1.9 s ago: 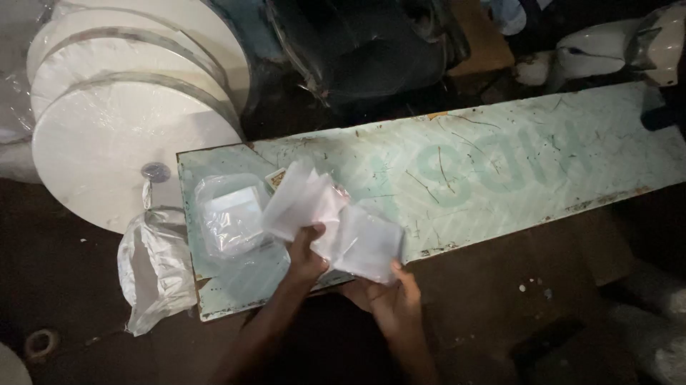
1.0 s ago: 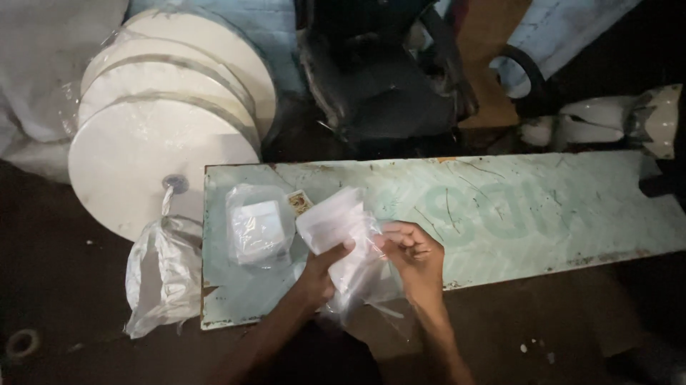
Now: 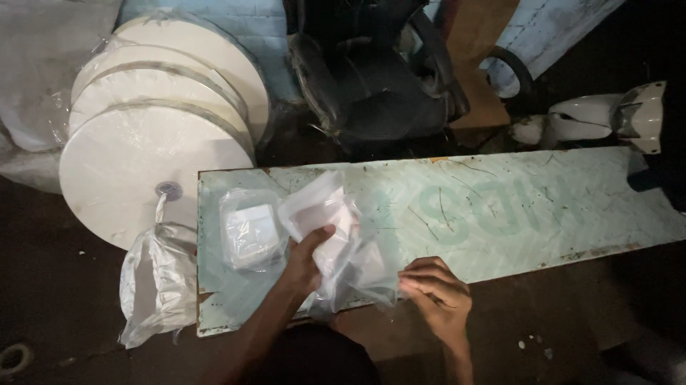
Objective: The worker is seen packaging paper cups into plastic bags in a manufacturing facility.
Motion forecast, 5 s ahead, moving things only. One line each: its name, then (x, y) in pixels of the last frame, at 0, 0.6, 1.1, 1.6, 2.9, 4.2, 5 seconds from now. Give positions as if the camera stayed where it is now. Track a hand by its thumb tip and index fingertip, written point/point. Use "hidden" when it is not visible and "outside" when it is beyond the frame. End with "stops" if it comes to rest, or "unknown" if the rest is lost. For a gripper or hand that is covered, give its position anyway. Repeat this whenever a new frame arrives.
bundle of clear plastic bags: (328, 233) (341, 247) (337, 251) (347, 263) (362, 326) (345, 267) (343, 277)
left hand: (331, 231)/(332, 216) (343, 245)/(353, 235) (346, 248)/(354, 235) (354, 259)/(363, 253) (338, 320)/(338, 310) (341, 292)/(335, 247) (338, 291)/(331, 250)
right hand: (403, 282)/(404, 279) (352, 250)/(350, 230) (355, 262)/(356, 241) (371, 246)/(373, 242) (385, 337)/(379, 335) (366, 263)/(366, 235) (354, 282)/(351, 254)

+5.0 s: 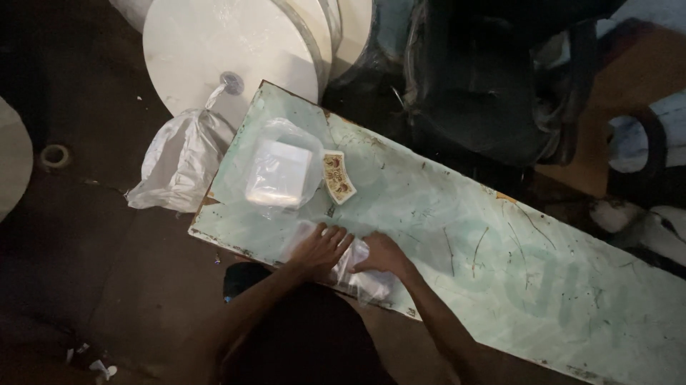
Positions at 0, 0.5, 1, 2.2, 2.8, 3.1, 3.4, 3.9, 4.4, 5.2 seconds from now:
bundle of clear plastic bags: (345, 263) (340, 267) (284, 298) outside outside outside outside outside outside outside
left hand: (333, 275)/(349, 233) (321, 299)/(316, 242) (286, 290)/(297, 281) outside outside outside outside outside outside outside
right hand: (353, 273)/(365, 244) (348, 280)/(350, 260) (269, 311)/(273, 296) outside outside outside outside outside outside outside

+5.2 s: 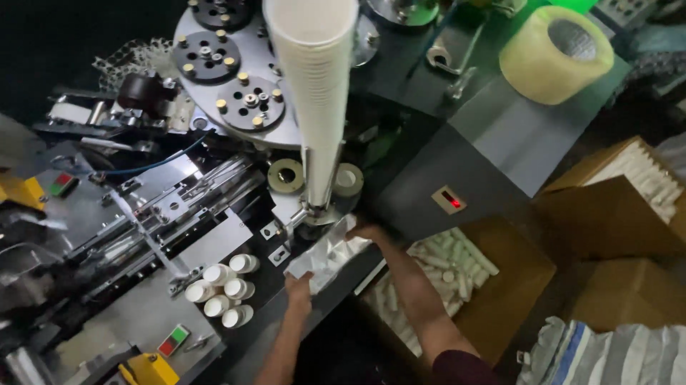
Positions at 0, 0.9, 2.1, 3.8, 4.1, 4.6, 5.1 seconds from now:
bundle of clear plastic bags: (328, 255) (337, 239) (336, 233) (345, 236) stops
stack of white paper cups: (319, 96) (319, 96) (319, 96) (319, 96) (338, 178) (335, 302) outside
left hand: (312, 272)/(301, 264) (344, 256)/(338, 255) (318, 256)/(320, 239) unknown
right hand: (342, 238)/(347, 204) (375, 214)/(374, 207) (350, 227)/(346, 210) (307, 274)/(304, 267) (345, 195)/(359, 180) outside (342, 384)/(325, 374)

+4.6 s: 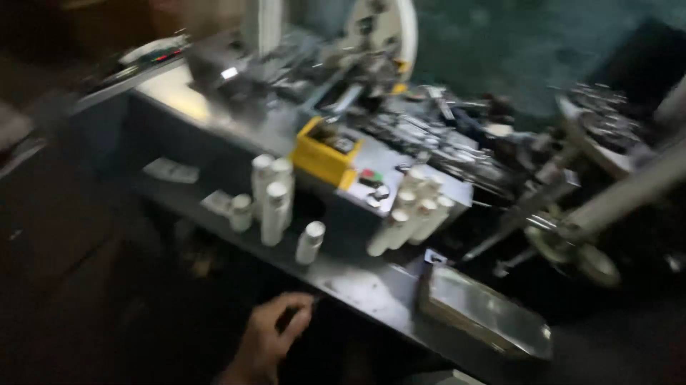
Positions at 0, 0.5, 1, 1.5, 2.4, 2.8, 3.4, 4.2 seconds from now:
stack of white paper cups: (526, 242) (396, 319) (341, 256) (320, 253) stops
stack of white paper cups: hidden hidden hidden hidden (325, 256) (325, 265) (333, 264) (336, 264)
stack of white paper cups: hidden hidden (290, 299) (310, 283) (319, 284) (299, 290) (319, 285) (314, 293)
left hand: (305, 313)/(305, 300) (343, 370)/(343, 325) (293, 306)/(290, 302) (307, 295)/(295, 279) (319, 298)/(315, 275) (305, 301)/(298, 277) (322, 296)/(317, 266) (319, 304)/(313, 278)
right hand: (533, 163)/(543, 112) (442, 301)/(433, 280) (317, 274)/(323, 257) (318, 282)/(328, 258) (321, 281)/(329, 262) (321, 257)/(328, 240) (321, 280)/(343, 249) (335, 278)/(358, 247)

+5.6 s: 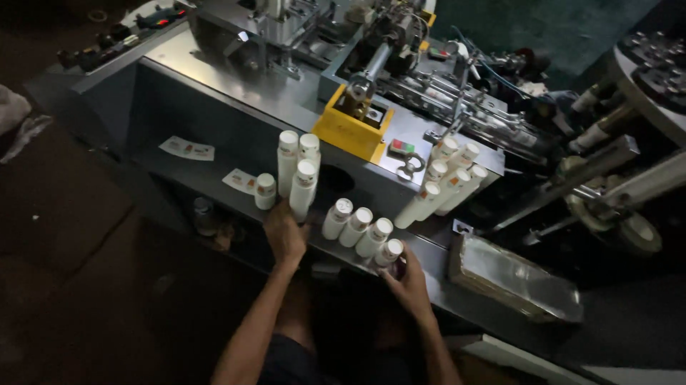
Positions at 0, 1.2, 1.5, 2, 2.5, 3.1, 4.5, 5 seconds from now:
stack of white paper cups: (387, 255) (395, 244) (398, 242) (392, 245) stops
tall stack of white paper cups: (302, 190) (381, 284) (391, 282) (399, 272) (412, 258) stops
short stack of white paper cups: (265, 190) (265, 190) (265, 190) (265, 190) (265, 190) (265, 190) (430, 264) (429, 267)
left hand: (308, 222)/(288, 200) (391, 306)/(384, 274) (400, 302)/(392, 271) (390, 291)/(387, 260) (391, 307)/(392, 278) (352, 262)/(342, 237) (315, 307)/(308, 294) unknown
right hand: (382, 270)/(397, 245) (387, 261)/(390, 245) (393, 251)/(403, 228) (395, 283)/(402, 261) (405, 270)/(413, 253) (411, 271)/(423, 241) (417, 284)/(431, 260) (676, 214)/outside

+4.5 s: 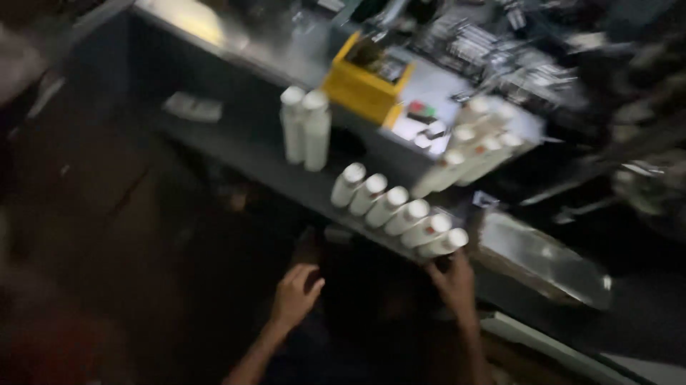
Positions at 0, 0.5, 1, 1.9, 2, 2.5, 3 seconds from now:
stack of white paper cups: hidden hidden hidden (431, 302) (434, 285) (432, 292) (461, 292)
right hand: (428, 263)/(445, 240) outside outside (433, 312)/(446, 289) (446, 290)/(464, 270) (441, 262)/(457, 229) (432, 304)/(441, 288)

